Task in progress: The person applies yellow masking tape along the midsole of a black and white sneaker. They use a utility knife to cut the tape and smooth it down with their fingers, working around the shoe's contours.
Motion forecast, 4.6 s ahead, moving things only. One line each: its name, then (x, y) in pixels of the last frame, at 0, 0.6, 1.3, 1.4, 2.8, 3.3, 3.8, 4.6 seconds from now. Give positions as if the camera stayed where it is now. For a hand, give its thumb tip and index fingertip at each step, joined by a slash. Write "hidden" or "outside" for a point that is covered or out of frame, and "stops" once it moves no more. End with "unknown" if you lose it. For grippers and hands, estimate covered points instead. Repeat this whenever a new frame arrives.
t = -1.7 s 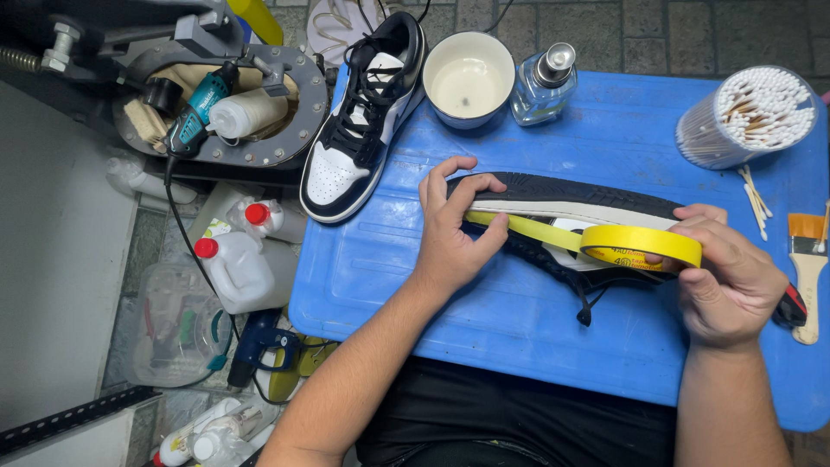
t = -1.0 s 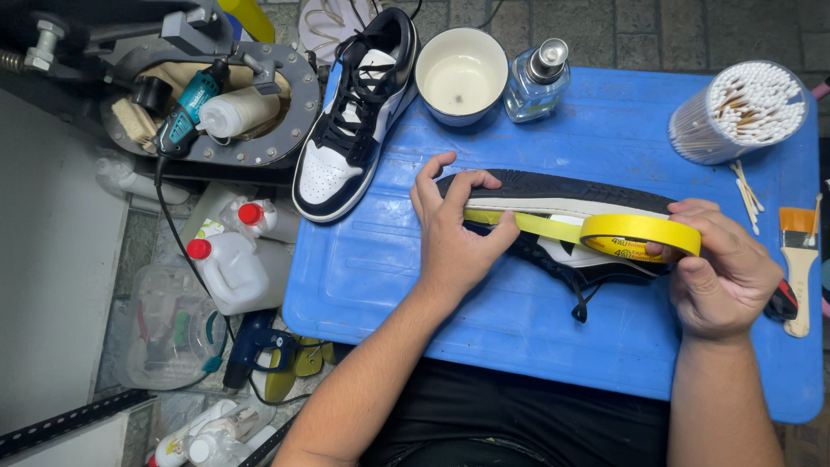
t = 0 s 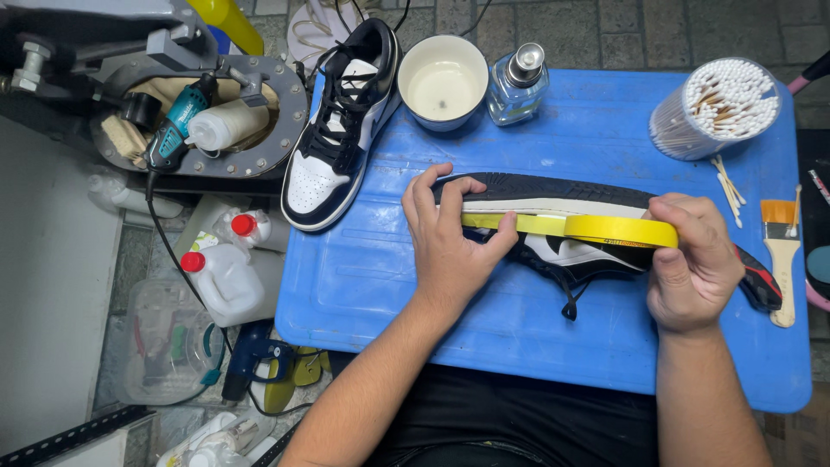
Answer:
black and white sneaker: (555, 226) (557, 227) (550, 208) (550, 204) (550, 193) stops
yellow masking tape roll: (620, 231) (612, 261) (624, 243) (621, 243) (637, 223) (635, 223) (641, 249) (641, 230)
left hand: (511, 221)/(477, 191) (512, 248)/(490, 213) (504, 223)/(510, 193) (502, 215)/(508, 186) (509, 219)/(502, 190) (513, 224)/(502, 190) (514, 226)/(501, 186) (518, 220)/(499, 188)
right hand: (654, 250)/(657, 209) (620, 226)/(650, 204) (637, 208)/(643, 200) (635, 209)/(641, 201) (646, 218)/(671, 194) (642, 221)/(670, 198) (648, 230)/(675, 226) (658, 214)/(682, 208)

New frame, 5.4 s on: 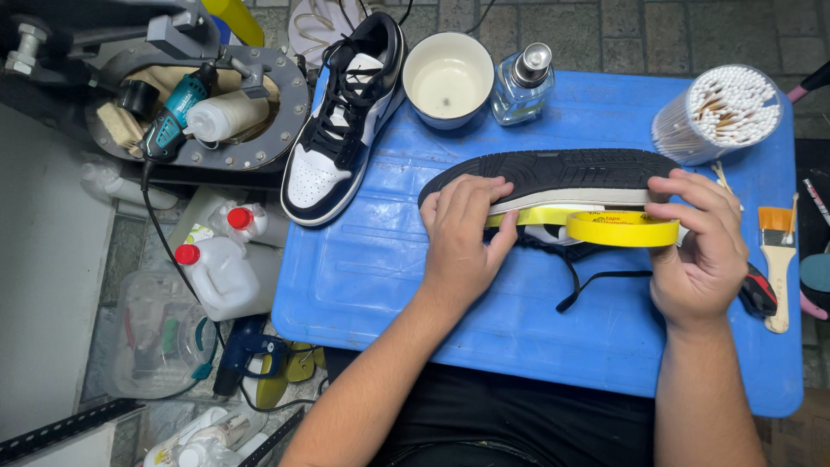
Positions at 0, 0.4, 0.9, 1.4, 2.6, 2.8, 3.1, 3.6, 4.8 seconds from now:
black and white sneaker: (551, 196) (548, 198) (538, 202) (532, 204) (550, 198) stops
yellow masking tape roll: (622, 228) (626, 227) (627, 229) (621, 233) (676, 246) (675, 248) (677, 251) (671, 258) (667, 257)
right hand: (633, 223)/(651, 207) (642, 224)/(654, 205) (643, 232)/(656, 212) (641, 229)/(649, 217) (698, 239)/(715, 233) (700, 255)/(713, 244) (703, 259)/(714, 246) (651, 252)/(705, 246) (653, 237)/(707, 242)

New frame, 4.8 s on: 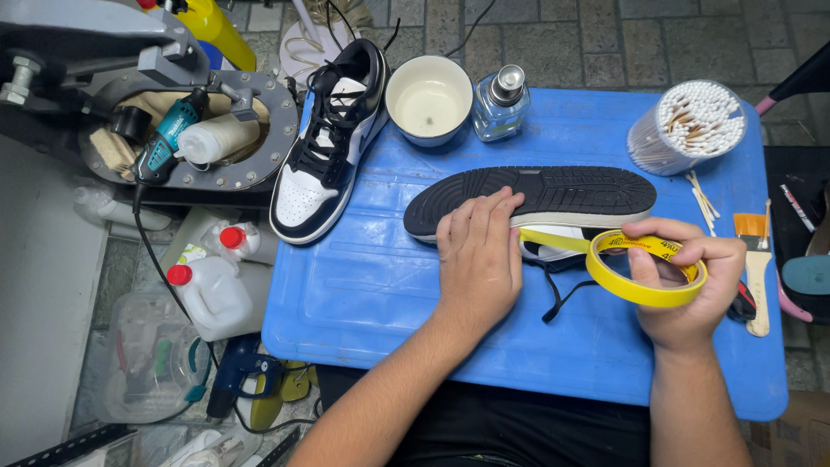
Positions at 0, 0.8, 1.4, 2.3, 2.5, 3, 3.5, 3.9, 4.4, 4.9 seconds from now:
yellow masking tape roll: (646, 267) (645, 255) (639, 261) (641, 250) (644, 249) (644, 247) (644, 246) (655, 246) (668, 245) (669, 242)
left hand: (513, 235)/(516, 196) (521, 236)/(516, 191) (522, 230)/(517, 194) (530, 224)/(520, 192) (530, 221)/(520, 191) (518, 223)/(518, 190) (539, 225)/(521, 190) (539, 222)/(520, 190) (546, 221)/(524, 190) (557, 220)/(536, 183)
right hand: (632, 248)/(682, 252) (638, 246)/(679, 244) (646, 244)/(674, 242) (651, 239)/(669, 250) (650, 241)/(671, 247) (655, 241)/(675, 238) (660, 237)/(679, 225) (675, 229)/(690, 227) (693, 229)/(700, 226) (696, 234)/(701, 227)

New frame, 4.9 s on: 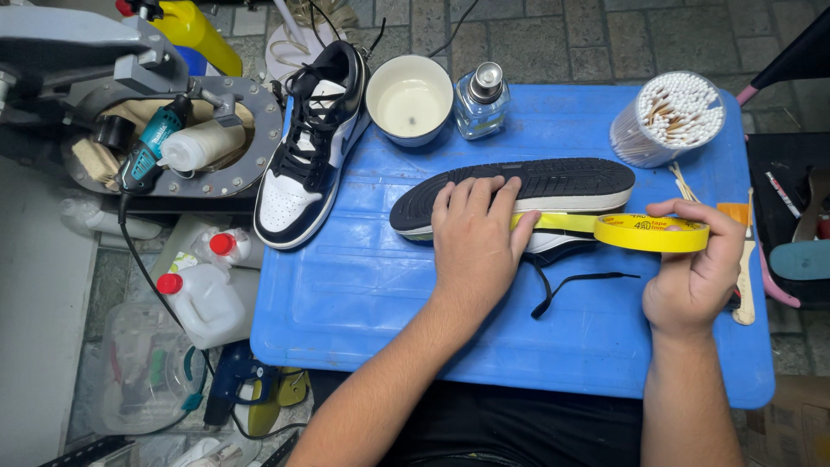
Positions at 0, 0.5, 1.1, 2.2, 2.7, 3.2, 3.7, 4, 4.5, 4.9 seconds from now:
black and white sneaker: (512, 206) (513, 205) (511, 203) (509, 206) (507, 206) (508, 206) (493, 209) stops
yellow masking tape roll: (651, 232) (656, 227) (667, 222) (664, 217) (662, 228) (661, 228) (643, 231) (646, 229) (649, 228) (654, 228)
left hand: (537, 215)/(515, 178) (538, 213)/(513, 179) (539, 212)/(510, 178) (554, 209)/(509, 180) (486, 228)/(501, 182) (500, 218)/(503, 186) (532, 214)/(532, 162) (533, 207)/(537, 168) stops
right hand: (677, 223)/(682, 216) (683, 219)/(687, 212) (698, 220)/(696, 211) (670, 215)/(694, 206) (658, 214)/(687, 211) (659, 210)/(683, 211) (649, 213)/(674, 223) (655, 213)/(676, 224) (662, 211)/(680, 222) (671, 210)/(687, 222)

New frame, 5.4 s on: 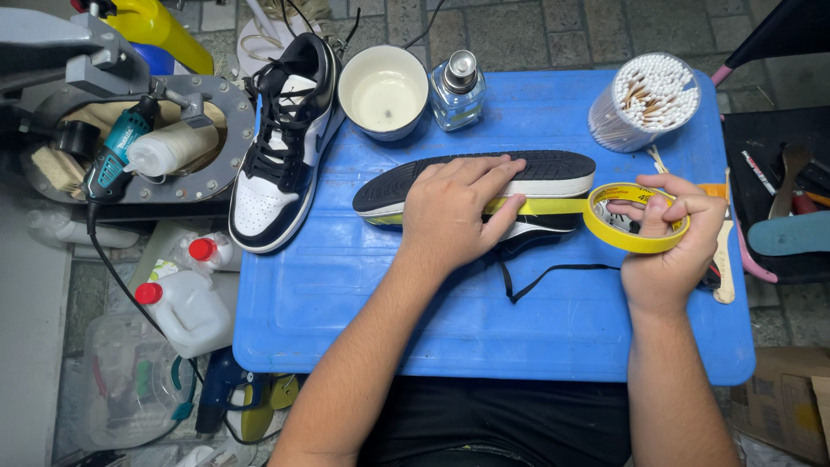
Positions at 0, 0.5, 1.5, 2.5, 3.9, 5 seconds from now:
black and white sneaker: (476, 201) (476, 201) (474, 200) (449, 212) stops
yellow masking tape roll: (637, 218) (641, 226) (636, 212) (611, 223) (602, 221) (598, 216)
left hand: (519, 198)/(519, 162) (518, 197)/(518, 162) (530, 209)/(517, 161) (544, 250)/(514, 172) (551, 234)/(506, 190) (547, 225)/(507, 187)
right hand: (657, 195)/(668, 212) (668, 200)/(676, 219) (660, 190)/(665, 210) (631, 203)/(643, 213) (621, 197)/(633, 217) (614, 196)/(627, 214)

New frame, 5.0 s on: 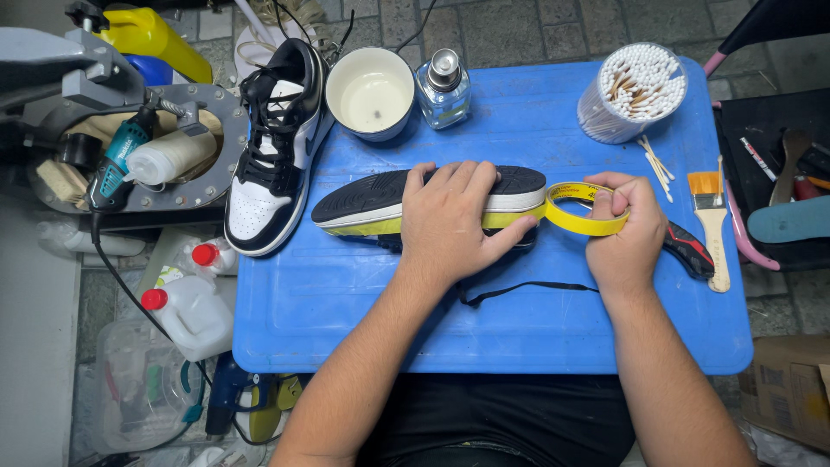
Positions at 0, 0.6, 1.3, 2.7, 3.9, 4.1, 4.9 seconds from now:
left hand: (532, 220)/(491, 183) (518, 215)/(492, 180) (530, 213)/(489, 182) (501, 264)/(508, 179) (514, 272)/(510, 192) (515, 273)/(511, 193) (520, 278)/(517, 197)
right hand: (603, 188)/(617, 206) (602, 190)/(615, 208) (602, 192)/(611, 209) (563, 234)/(590, 213) (566, 238)/(607, 242) (562, 237)/(604, 242) (552, 224)/(602, 244)

